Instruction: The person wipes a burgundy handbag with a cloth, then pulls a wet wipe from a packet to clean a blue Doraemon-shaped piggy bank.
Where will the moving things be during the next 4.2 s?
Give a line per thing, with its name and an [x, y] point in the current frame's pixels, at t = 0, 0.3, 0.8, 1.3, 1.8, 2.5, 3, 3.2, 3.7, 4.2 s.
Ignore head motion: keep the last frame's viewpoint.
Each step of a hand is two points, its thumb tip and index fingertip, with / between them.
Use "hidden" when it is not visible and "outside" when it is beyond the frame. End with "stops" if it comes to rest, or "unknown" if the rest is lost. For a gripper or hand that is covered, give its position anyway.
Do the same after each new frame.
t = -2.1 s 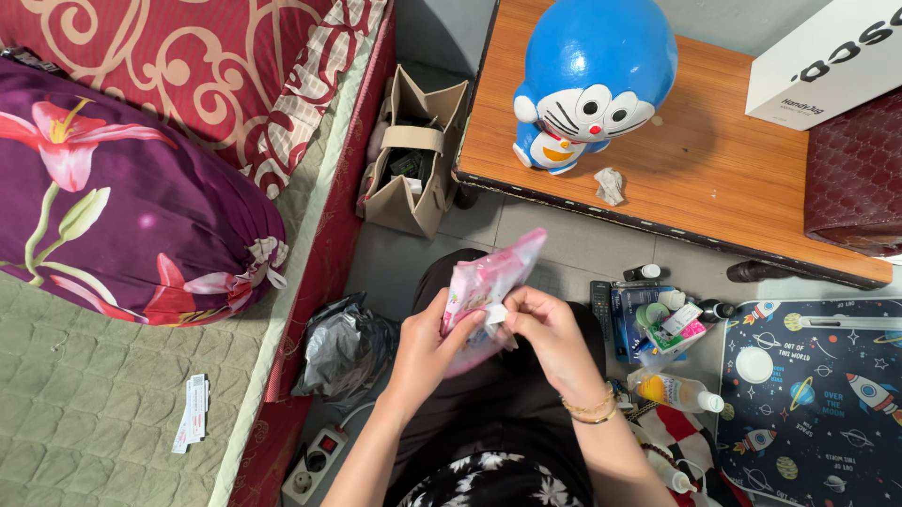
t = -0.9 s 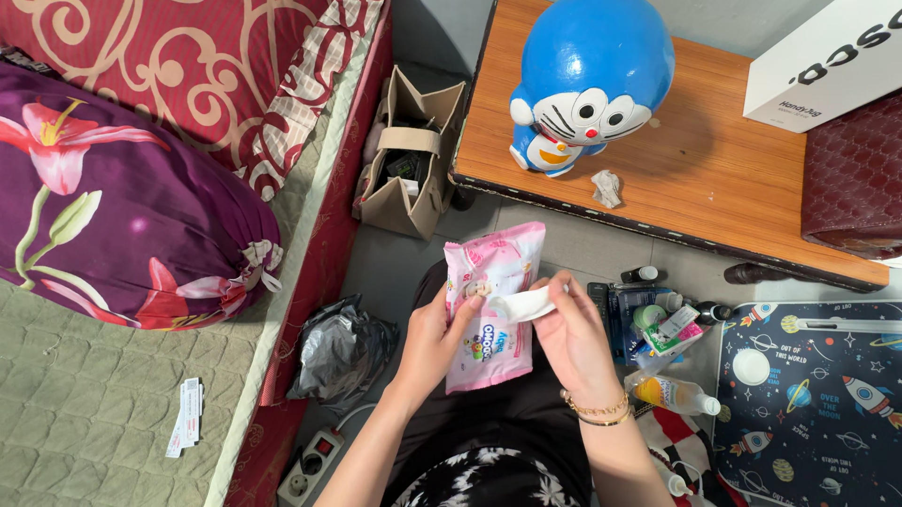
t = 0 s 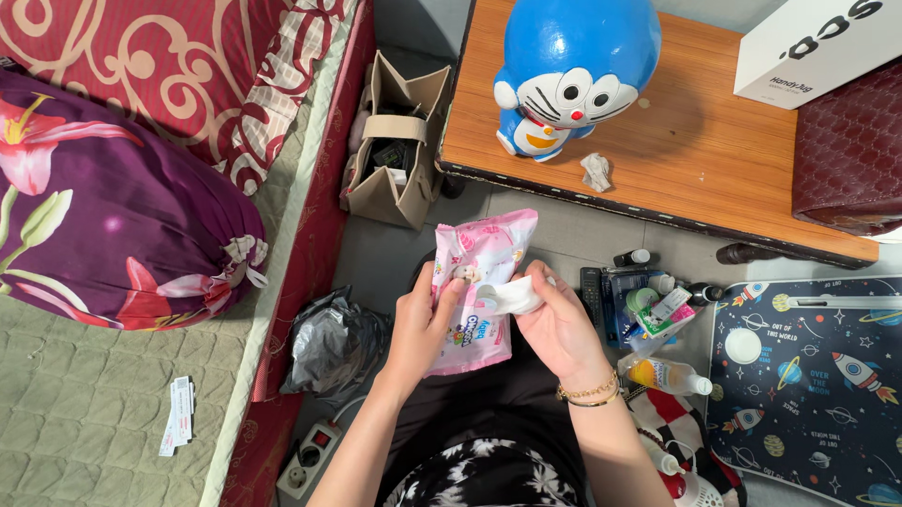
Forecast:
pink wet wipes packet: [476, 292] [485, 277] [455, 288] [468, 296] [453, 293] [395, 269] [364, 268] stops
white wet wipe: [516, 296] [510, 301] [537, 295] [507, 295] [511, 301] [463, 282] [437, 282] [460, 279] [450, 270] [433, 260]
left hand: [459, 282]/[451, 277] [467, 289]/[456, 268] [428, 271]/[437, 261] [462, 291]/[449, 280] [423, 278]/[415, 263] [384, 280]/[360, 258] [394, 263]/[404, 257] [438, 272]/[447, 282] [425, 239]/[424, 251] [471, 286]/[471, 274]
right hand: [539, 273]/[532, 276] [494, 308]/[507, 299] [581, 276]/[574, 264] [467, 308]/[486, 266] [481, 306]/[480, 300] [447, 256]/[448, 254] [436, 262]/[431, 253] [450, 259]/[445, 249] [482, 281]/[493, 273] [455, 310]/[451, 273]

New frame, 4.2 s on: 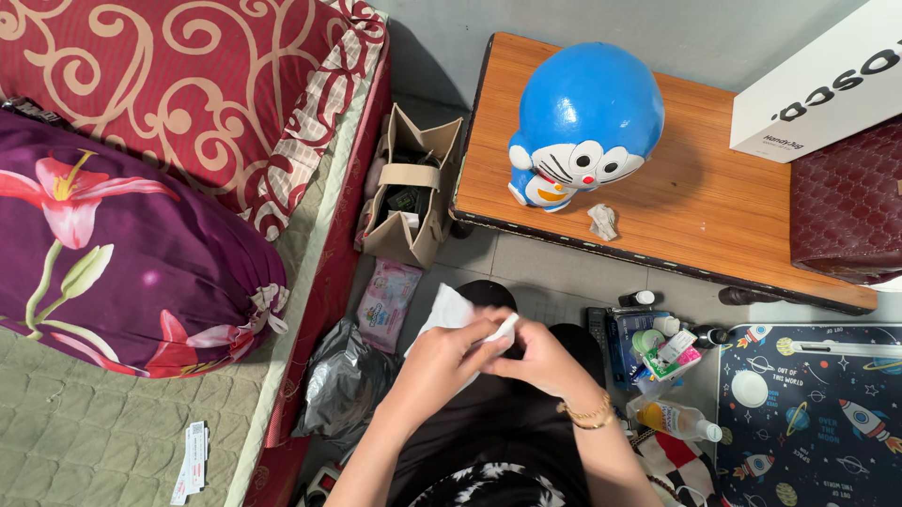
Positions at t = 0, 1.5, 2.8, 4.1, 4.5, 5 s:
white wet wipe: [459, 318] [488, 327] [644, 159] [598, 90] [603, 107] [589, 100]
left hand: [498, 347]/[498, 334] [464, 332]/[448, 288] [547, 127]/[536, 89] [564, 78]/[556, 77] [564, 83]/[557, 67] [569, 93]/[563, 70]
right hand: [481, 368]/[476, 329] [519, 309]/[513, 296] [627, 178]/[614, 193] [600, 92]/[589, 72] [613, 96]/[598, 110] [595, 114]/[580, 87]

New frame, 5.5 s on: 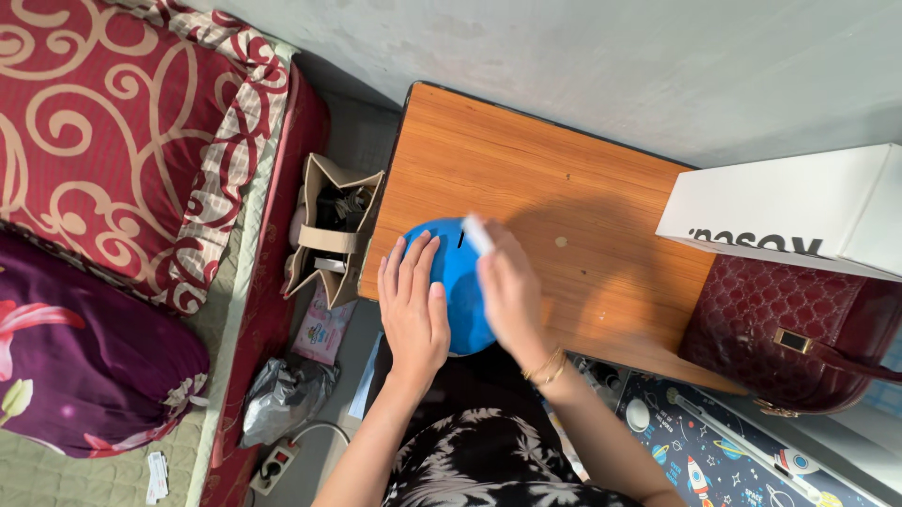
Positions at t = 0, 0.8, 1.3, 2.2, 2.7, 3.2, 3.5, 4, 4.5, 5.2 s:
white wet wipe: [478, 235] [451, 297] [469, 273] [453, 210] [429, 290] [427, 270] [396, 268] [441, 254] [419, 271] [422, 318]
left hand: [437, 282]/[433, 242] [424, 289]/[429, 244] [427, 294]/[427, 246] [427, 303]/[391, 246] [420, 303]/[381, 251] [441, 274]/[425, 228] [390, 260]/[416, 244] [463, 284]/[462, 241] [411, 256]/[424, 232] [446, 342]/[425, 303]
right hand: [485, 253]/[481, 224] [455, 319]/[456, 280] [467, 301]/[476, 260] [456, 217]/[457, 222] [498, 259]/[482, 232] [481, 275]/[469, 244] [473, 267]/[467, 243] [482, 272]/[486, 236] [459, 264]/[457, 231] [456, 268]/[465, 233]

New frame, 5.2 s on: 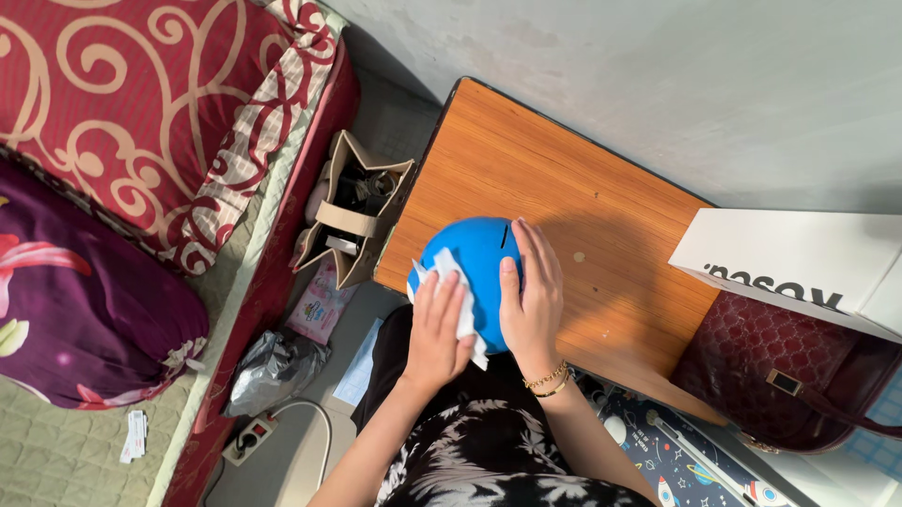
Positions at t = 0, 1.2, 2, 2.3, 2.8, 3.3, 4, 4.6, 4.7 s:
white wet wipe: [454, 301] [583, 266] [512, 231] [500, 236] [524, 279] [531, 314] [540, 292] [534, 286] [541, 289]
blue Doraemon piggy bank: [476, 284] [503, 276] [478, 283] [470, 281] [487, 274] [494, 267] [485, 253] [478, 248] [483, 258]
left hand: [474, 328]/[459, 286] [536, 291]/[541, 249] [474, 293]/[482, 248] [473, 296]/[483, 252] [474, 280]/[493, 262] [449, 317]/[456, 294] [474, 314]/[445, 265] [487, 326]/[440, 269] [489, 328]/[438, 269]
right hand: [508, 257]/[517, 223] [595, 275]/[592, 256] [524, 236]/[512, 217] [506, 261]/[502, 234] [519, 304]/[527, 272] [518, 334]/[535, 309] [536, 302]/[538, 266] [527, 304]/[510, 263] [522, 318]/[541, 275]

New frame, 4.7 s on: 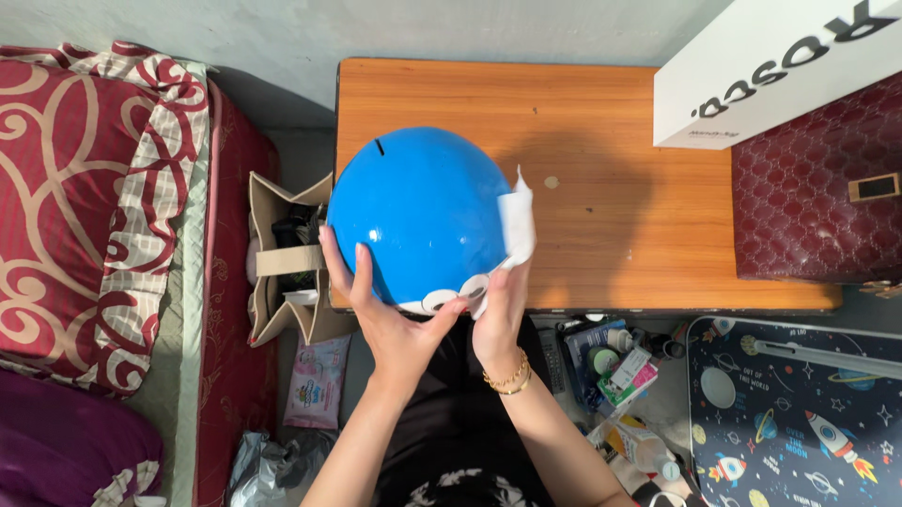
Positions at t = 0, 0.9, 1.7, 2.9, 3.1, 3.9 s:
white wet wipe: [516, 230] [521, 248] [481, 209] [486, 230] [449, 262] [501, 256]
left hand: [468, 300]/[355, 245] [432, 292]/[353, 247] [416, 324]/[375, 257] [399, 324]/[376, 265] [396, 335]/[378, 271] [408, 306]/[371, 266]
right hand: [508, 272]/[516, 220] [497, 279]/[503, 234] [461, 268]/[481, 208] [459, 283]/[496, 220] [417, 317]/[432, 267] [493, 282]/[514, 233]

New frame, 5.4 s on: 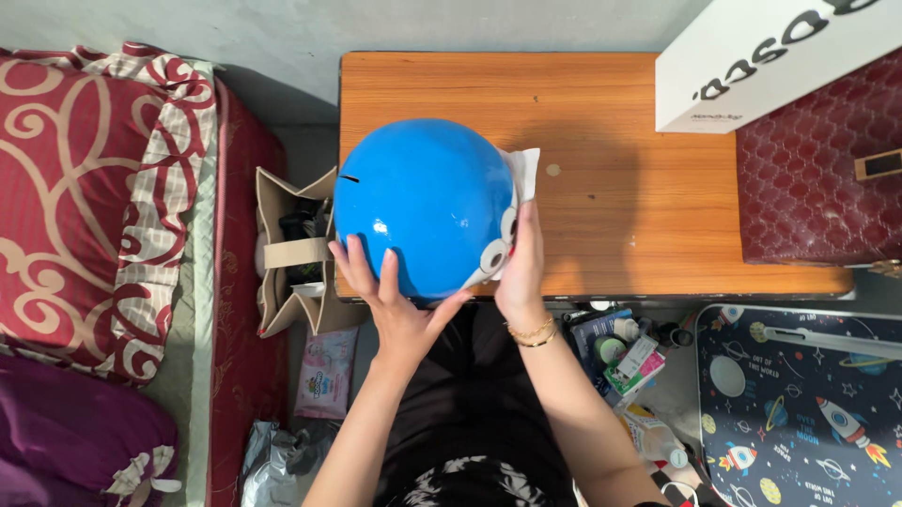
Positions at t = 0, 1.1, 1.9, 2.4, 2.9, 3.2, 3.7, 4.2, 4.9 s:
white wet wipe: [521, 180] [535, 200] [523, 203] [433, 210] [420, 190] [448, 210] [442, 197] [412, 216] [456, 177]
blue Doraemon piggy bank: [427, 210] [449, 220] [457, 220] [451, 214] stops
left hand: [470, 289]/[386, 254] [427, 243]/[363, 201] [421, 222]/[378, 201] [400, 234]/[389, 211] [409, 242]/[380, 198] [405, 242]/[379, 203] stops
right hand: [530, 211]/[512, 185] [513, 206]/[508, 196] [498, 208]/[495, 196] [421, 256]/[418, 209] [407, 235]/[406, 187] [433, 250]/[428, 195] [425, 225]/[425, 172] [401, 246]/[392, 198] [443, 218]/[439, 164]

